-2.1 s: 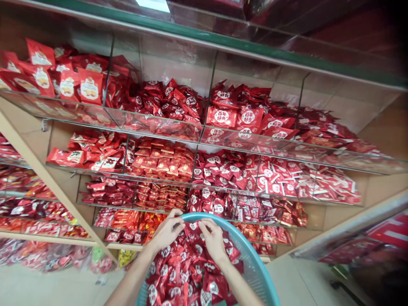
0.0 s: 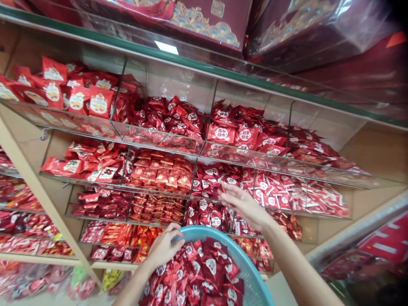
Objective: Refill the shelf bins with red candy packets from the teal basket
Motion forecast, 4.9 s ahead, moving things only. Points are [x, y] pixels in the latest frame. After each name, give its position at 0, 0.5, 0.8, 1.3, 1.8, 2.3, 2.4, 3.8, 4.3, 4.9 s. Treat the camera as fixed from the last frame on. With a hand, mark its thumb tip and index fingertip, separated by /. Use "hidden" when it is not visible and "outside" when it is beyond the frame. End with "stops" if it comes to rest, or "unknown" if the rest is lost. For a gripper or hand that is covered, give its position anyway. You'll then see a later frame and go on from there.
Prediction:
teal plastic basket: [204, 277] [205, 270] [205, 270] [204, 273] [204, 271] [204, 274] [204, 274] [205, 299] stops
right hand: [223, 195]/[222, 186] [203, 171]/[207, 164] [206, 171]/[208, 165] [206, 184]/[207, 171] [217, 180]/[215, 163] [221, 189]/[217, 170] [222, 188]/[217, 170] outside/[217, 286] outside/[213, 276] outside/[222, 279]

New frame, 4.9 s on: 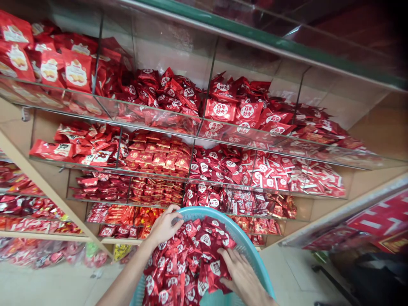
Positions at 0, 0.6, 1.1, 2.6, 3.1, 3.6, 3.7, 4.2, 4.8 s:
teal plastic basket: [203, 266] [202, 266] [202, 266] [201, 267] [202, 267] [202, 261] [202, 259] [204, 254] [202, 250]
right hand: [227, 279]/[219, 252] [219, 267]/[211, 243] [218, 259]/[218, 238] [244, 286]/[234, 268] [236, 273]/[227, 252] [240, 268]/[228, 250] [241, 268]/[229, 251] [225, 175]/[223, 170] [217, 165]/[218, 164]

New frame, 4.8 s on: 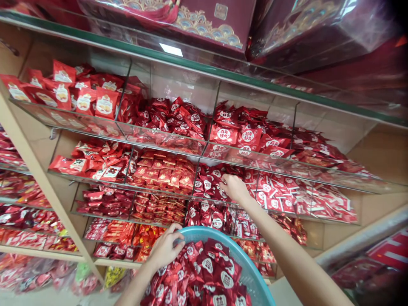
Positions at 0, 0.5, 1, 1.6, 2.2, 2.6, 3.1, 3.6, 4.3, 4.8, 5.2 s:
teal plastic basket: [205, 277] [204, 276] [205, 276] [205, 276] [205, 277] [205, 275] [205, 275] [206, 273] [208, 292] [207, 297] [207, 297]
red candy packet with white label: hidden hidden hidden hidden hidden hidden hidden [214, 178] [227, 180] [248, 277] [241, 276]
right hand: [221, 183]/[222, 181] [205, 187]/[211, 177] [207, 182]/[213, 174] [199, 187]/[207, 172] [195, 185]/[205, 171] [200, 182]/[208, 169] [221, 177]/[225, 173] [214, 186]/[214, 173] [222, 190]/[224, 176] [252, 292]/[240, 265] [248, 287]/[235, 261]

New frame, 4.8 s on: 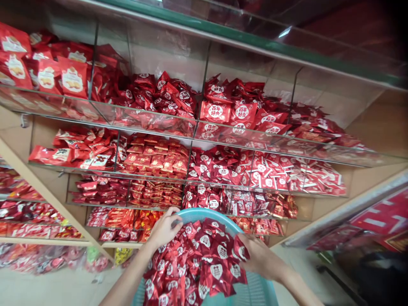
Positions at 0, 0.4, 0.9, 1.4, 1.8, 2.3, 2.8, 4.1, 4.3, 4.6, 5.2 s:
teal plastic basket: [204, 268] [204, 268] [205, 268] [204, 268] [205, 269] [204, 271] [205, 271] [204, 264] [203, 260] [204, 256] [202, 245]
red candy packet with white label: [241, 249] [235, 248] [215, 234] [203, 235] hidden hidden hidden hidden hidden hidden hidden
right hand: [244, 261]/[234, 239] [241, 257]/[230, 236] [214, 246]/[213, 227] [208, 245]/[204, 226] [215, 251]/[215, 225] [210, 272]/[201, 262] [208, 277]/[202, 264] [200, 284]/[195, 264] [203, 246]/[200, 230] [227, 171]/[222, 163] [218, 155]/[222, 147]

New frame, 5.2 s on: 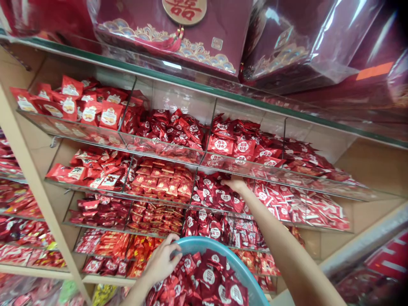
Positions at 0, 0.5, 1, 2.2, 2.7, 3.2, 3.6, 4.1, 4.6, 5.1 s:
teal plastic basket: [204, 283] [204, 283] [205, 285] [205, 285] [205, 285] [205, 285] [205, 284] [206, 288] [205, 291] [206, 295]
red candy packet: hidden hidden hidden hidden hidden hidden hidden [208, 198] [209, 191] [211, 189]
right hand: [222, 180]/[225, 172] [222, 182]/[227, 172] [214, 197]/[214, 179] [221, 197]/[215, 183] [219, 202]/[213, 189] [215, 191]/[211, 179] [215, 189]/[213, 178] [216, 204]/[206, 192] [209, 201]/[204, 184] [209, 198]/[208, 180]

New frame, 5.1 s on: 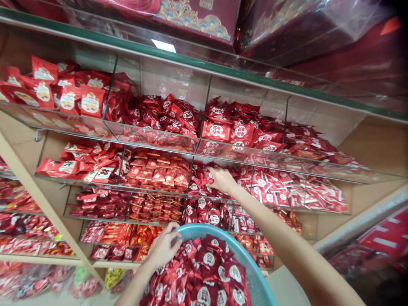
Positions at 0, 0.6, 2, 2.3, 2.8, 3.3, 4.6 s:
teal plastic basket: [205, 276] [206, 282] [206, 293] stops
right hand: [207, 187]/[205, 169] [209, 179]/[210, 164] [215, 302]/[204, 256] [219, 268]/[215, 242] [213, 289]/[200, 259] [223, 260]/[214, 239] [230, 249]/[235, 239]

